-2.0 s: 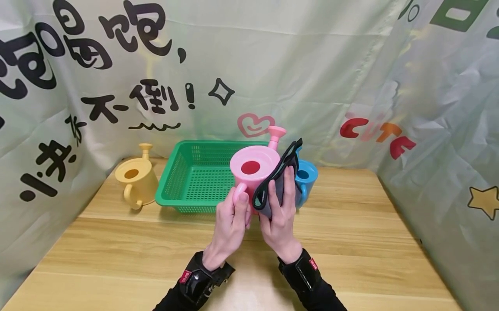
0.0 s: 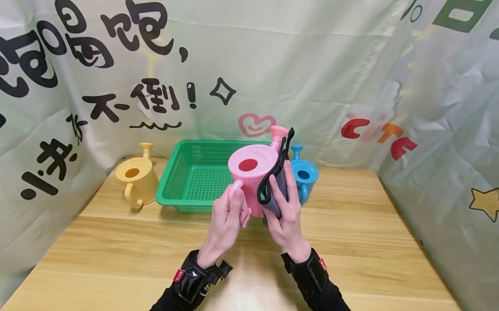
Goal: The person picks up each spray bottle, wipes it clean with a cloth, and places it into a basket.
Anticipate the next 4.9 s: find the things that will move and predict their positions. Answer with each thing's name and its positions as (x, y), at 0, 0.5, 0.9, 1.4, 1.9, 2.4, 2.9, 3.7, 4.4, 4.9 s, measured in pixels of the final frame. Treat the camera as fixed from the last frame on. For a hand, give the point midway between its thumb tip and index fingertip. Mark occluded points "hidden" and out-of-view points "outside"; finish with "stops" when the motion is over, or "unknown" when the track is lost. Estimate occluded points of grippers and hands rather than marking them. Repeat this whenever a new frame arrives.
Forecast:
pink watering can: (254, 174) (251, 173) (247, 172) (255, 174) (254, 175) (249, 173) (247, 172) (250, 173) (250, 170) (245, 166)
left hand: (246, 199) (238, 196) (234, 195) (243, 200) (241, 199) (234, 193) (230, 187) (240, 195) (246, 195) (235, 193)
right hand: (271, 189) (273, 190) (274, 189) (284, 182) (282, 182) (275, 187) (272, 189) (271, 189) (259, 194) (257, 199)

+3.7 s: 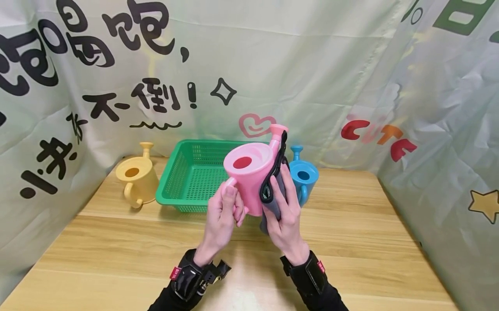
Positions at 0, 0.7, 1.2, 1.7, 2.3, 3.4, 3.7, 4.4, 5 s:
pink watering can: (250, 174) (251, 170) (246, 167) (243, 168) (242, 167) (259, 178) (258, 178) (249, 173) (249, 174)
dark gray cloth: (274, 187) (275, 185) (270, 184) (268, 184) (266, 185) (284, 191) (280, 190) (272, 187) (284, 190)
left hand: (240, 195) (246, 195) (236, 193) (230, 191) (228, 190) (249, 202) (248, 202) (235, 194) (229, 188)
right hand: (271, 189) (259, 194) (257, 200) (259, 201) (261, 201) (286, 182) (281, 188) (270, 197) (293, 183)

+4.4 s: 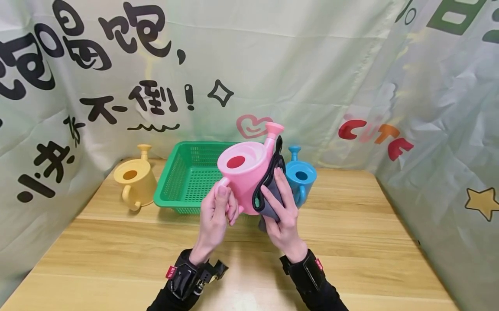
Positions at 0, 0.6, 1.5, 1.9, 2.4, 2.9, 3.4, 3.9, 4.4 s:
pink watering can: (246, 174) (246, 175) (212, 162) (202, 161) (197, 168) (190, 172) (189, 175) (191, 178) (193, 179)
dark gray cloth: (270, 187) (282, 191) (294, 185) stops
left hand: (233, 195) (227, 189) (203, 177) (195, 175) (188, 182) (186, 185) (183, 190) (183, 195) (186, 199)
right hand: (267, 198) (290, 183) (322, 172) stops

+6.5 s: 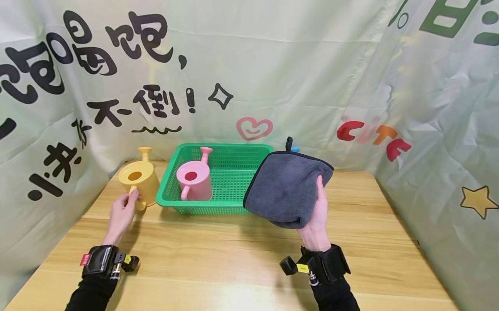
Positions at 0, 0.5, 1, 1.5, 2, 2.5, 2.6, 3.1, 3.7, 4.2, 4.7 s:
yellow watering can: (140, 181) (140, 181) (137, 181) (133, 178) (127, 170) (145, 164) (152, 164) (183, 168) (216, 176) (245, 184) (259, 184)
left hand: (139, 194) (141, 189) (134, 191) (128, 191) (126, 190) (140, 190) (145, 190) (172, 193) (199, 199) (227, 208) (248, 214)
right hand: (318, 171) (318, 171) (319, 170) (320, 170) (320, 171) (322, 171) (322, 171) (325, 171) (327, 171) (316, 174) (299, 180)

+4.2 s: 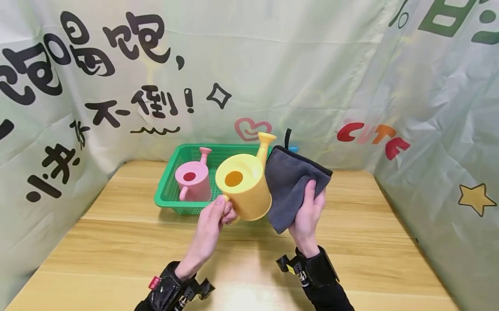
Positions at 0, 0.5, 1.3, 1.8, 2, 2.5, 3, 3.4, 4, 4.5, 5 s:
yellow watering can: (244, 185) (258, 185) (245, 176) (234, 170) (231, 168) (229, 168) (237, 175) (240, 176) (230, 171) (225, 168) (235, 174)
dark gray cloth: (295, 183) (288, 188) (279, 183) (270, 181) (267, 181) (267, 182) (271, 182) (272, 183) (264, 182) stops
left hand: (227, 208) (247, 214) (239, 204) (227, 194) (222, 192) (220, 191) (231, 198) (237, 202) (223, 194) (215, 192) (231, 198)
right hand: (315, 174) (298, 179) (265, 189) (252, 198) (252, 200) (251, 203) (257, 193) (257, 191) (252, 199) (252, 200) (254, 194)

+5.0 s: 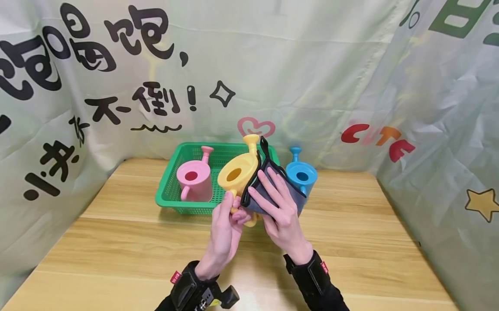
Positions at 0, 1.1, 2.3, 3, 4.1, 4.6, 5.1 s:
yellow watering can: (239, 175) (239, 176) (254, 190) (261, 192) (252, 185) (258, 189) (249, 181)
dark gray cloth: (272, 185) (271, 185) (279, 194) (290, 196) (278, 194) (288, 194) (280, 193)
left hand: (236, 200) (236, 201) (250, 209) (253, 214) (247, 211) (251, 215) (240, 208)
right hand: (259, 196) (259, 197) (275, 185) (288, 181) (281, 183) (290, 178) (283, 181)

